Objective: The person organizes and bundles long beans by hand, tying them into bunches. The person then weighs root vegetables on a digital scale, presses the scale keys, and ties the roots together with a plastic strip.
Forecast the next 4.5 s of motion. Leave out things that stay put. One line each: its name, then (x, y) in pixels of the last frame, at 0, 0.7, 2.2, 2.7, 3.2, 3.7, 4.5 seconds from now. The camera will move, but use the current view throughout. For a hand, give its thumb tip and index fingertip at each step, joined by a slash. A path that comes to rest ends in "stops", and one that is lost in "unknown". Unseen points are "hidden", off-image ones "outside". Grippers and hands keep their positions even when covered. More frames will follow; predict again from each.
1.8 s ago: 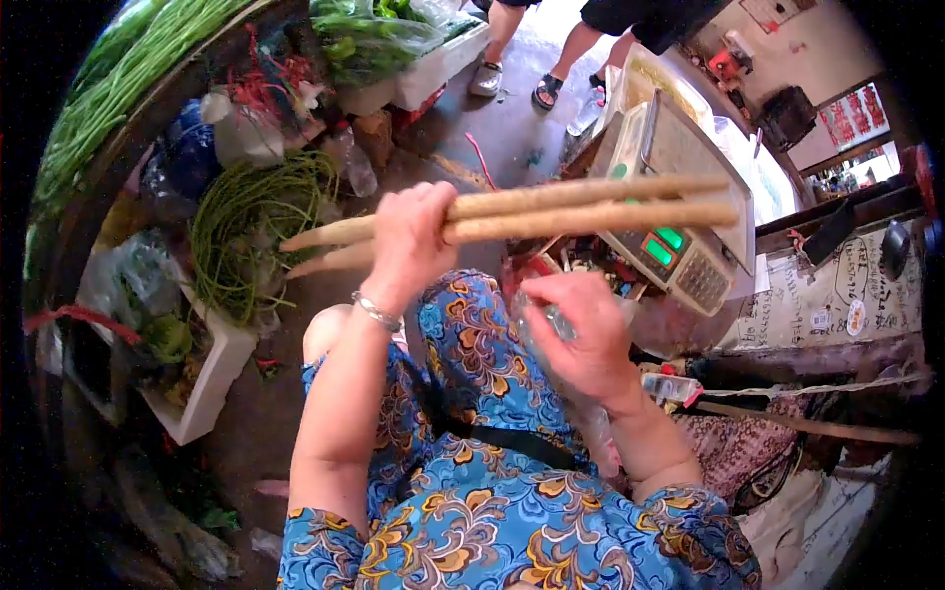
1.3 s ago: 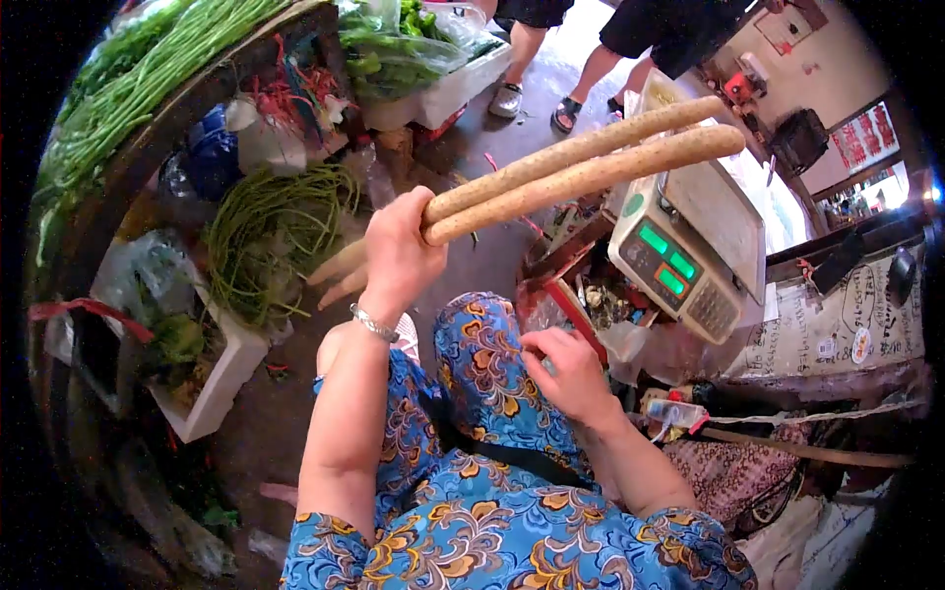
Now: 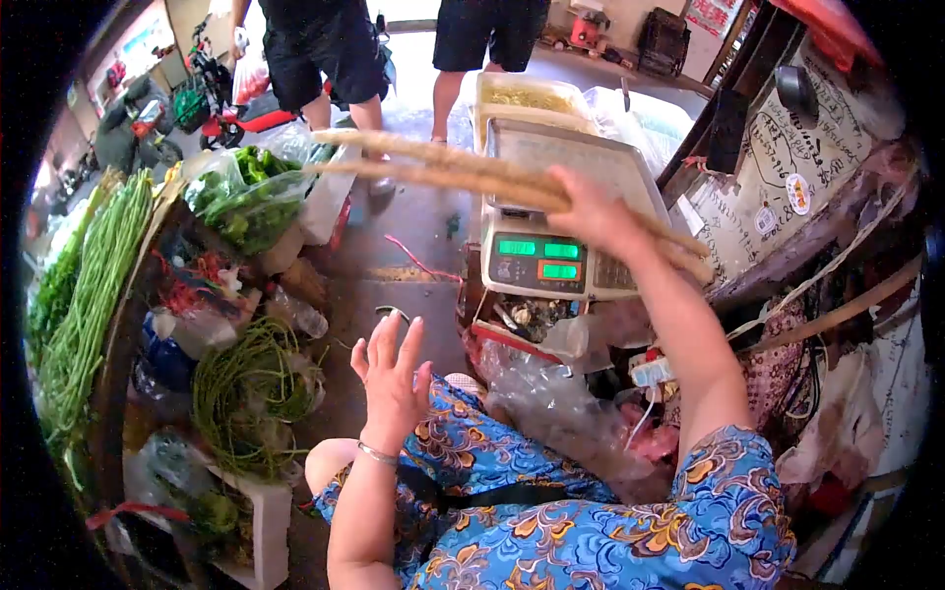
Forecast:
pair of long tan yams: (524, 184) (562, 170) (558, 170) stops
right hand: (550, 224)/(547, 180) (563, 196)/(573, 144) (567, 192)/(581, 147) (563, 193)/(576, 146) (562, 195)/(576, 149) (561, 200)/(575, 151) (570, 197)/(573, 163)

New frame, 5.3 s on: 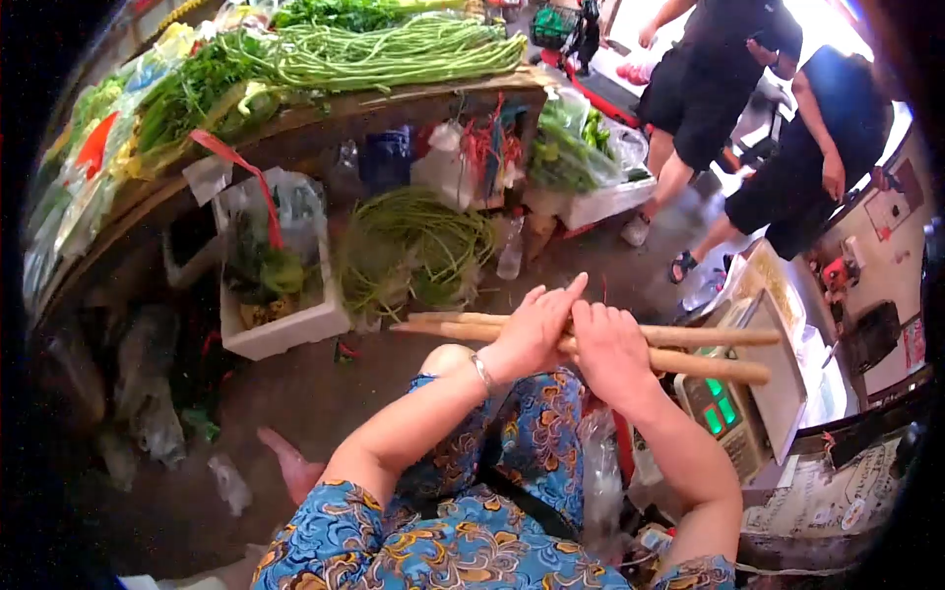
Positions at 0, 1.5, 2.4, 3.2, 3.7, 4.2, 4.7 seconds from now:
pair of long tan yams: (585, 339) (500, 270) (585, 295) (543, 404) (512, 332) (577, 393) (594, 418)
green plastic tie strip: hidden hidden (567, 344) (549, 372) (598, 403) (620, 411) (642, 418)
left hand: (571, 350)/(584, 276) (454, 291)/(457, 269) (540, 306)/(546, 293) (527, 396)/(539, 386) (501, 337)/(516, 321) (585, 400)/(597, 389) (588, 406)/(644, 390)
right hand: (587, 339)/(585, 318) (497, 228)/(496, 229) (598, 381)/(597, 376) (573, 379)/(572, 374) (668, 435)/(673, 429) (603, 437)/(614, 397) (615, 464)/(610, 450)

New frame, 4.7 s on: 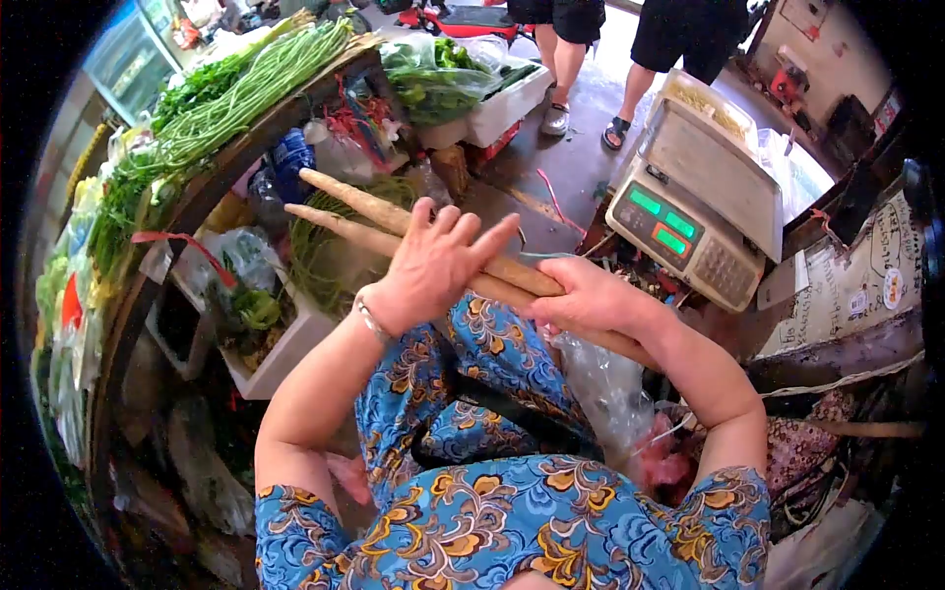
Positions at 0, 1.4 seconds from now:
pair of long tan yams: (480, 273) (533, 274)
green plastic tie strip: (534, 254) (584, 241)
left hand: (474, 266)/(511, 224) (459, 249)/(475, 234)
right hand: (522, 308)/(527, 301) (513, 260)/(511, 269)

